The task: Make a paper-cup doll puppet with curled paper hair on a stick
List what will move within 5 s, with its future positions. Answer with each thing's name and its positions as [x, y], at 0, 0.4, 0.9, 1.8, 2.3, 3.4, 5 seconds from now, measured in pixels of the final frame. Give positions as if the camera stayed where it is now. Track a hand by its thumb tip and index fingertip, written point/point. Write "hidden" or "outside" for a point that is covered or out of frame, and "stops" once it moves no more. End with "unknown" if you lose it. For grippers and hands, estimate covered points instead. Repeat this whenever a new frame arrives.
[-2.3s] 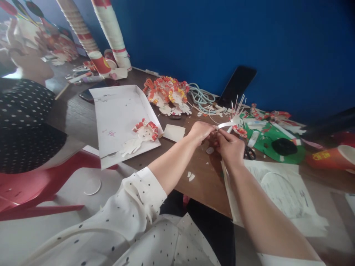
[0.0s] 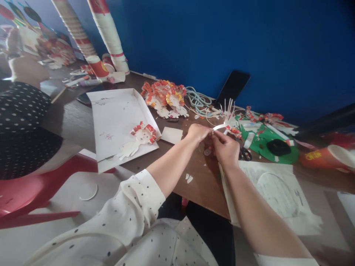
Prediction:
red and white paper-cup doll cutout with fringed hair: [230, 124] [228, 123] [227, 124] [227, 122] [224, 126] [222, 125] [221, 126]

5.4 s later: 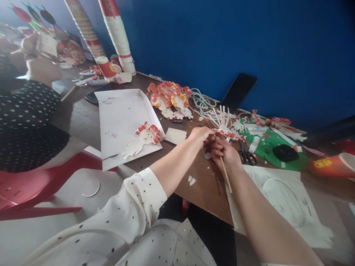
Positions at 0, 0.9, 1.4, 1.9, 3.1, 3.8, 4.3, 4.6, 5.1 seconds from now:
thin wooden stick: [222, 163] [225, 163] [226, 164] [228, 164] [231, 163] [232, 165] [227, 163] stops

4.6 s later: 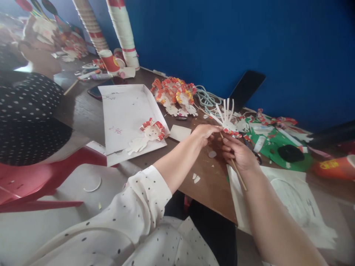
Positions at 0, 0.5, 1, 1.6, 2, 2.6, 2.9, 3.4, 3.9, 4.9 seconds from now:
red and white paper-cup doll cutout with fringed hair: [229, 126] [227, 126] [229, 125] [231, 126] [233, 127] [234, 126] [239, 125] [240, 124] [233, 123] [242, 125]
thin wooden stick: [233, 162] [235, 162] [238, 162] [240, 163] [240, 163] [236, 160] [241, 159] [242, 158] [237, 158] [233, 160]
right hand: [222, 141]/[222, 133] [222, 141]/[221, 133] [226, 141]/[226, 132] [227, 142]/[227, 134] [228, 141]/[228, 132] [227, 140]/[226, 131] [233, 141]/[231, 131] [233, 140]/[232, 131] [225, 137]/[222, 131] [223, 139]/[220, 129]

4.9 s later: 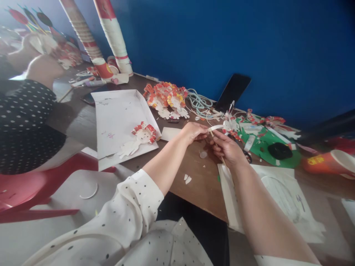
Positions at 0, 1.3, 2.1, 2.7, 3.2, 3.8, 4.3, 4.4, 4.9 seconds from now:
red and white paper-cup doll cutout with fringed hair: [230, 126] [235, 128] [239, 128] [238, 128] [236, 128] stops
thin wooden stick: [223, 160] [224, 160] [229, 156] [228, 157] [223, 159] stops
left hand: [211, 131]/[210, 129] [214, 133]/[214, 132] [217, 128]/[217, 129] [221, 130]/[221, 130] [216, 131]/[215, 130] [215, 131]/[214, 131] stops
right hand: [212, 139]/[210, 130] [214, 139]/[213, 131] [222, 138]/[219, 129] [220, 139]/[216, 130] [215, 139]/[213, 130] [214, 139]/[212, 130] [214, 139]/[214, 129] [214, 138]/[214, 128] [213, 135]/[212, 130]

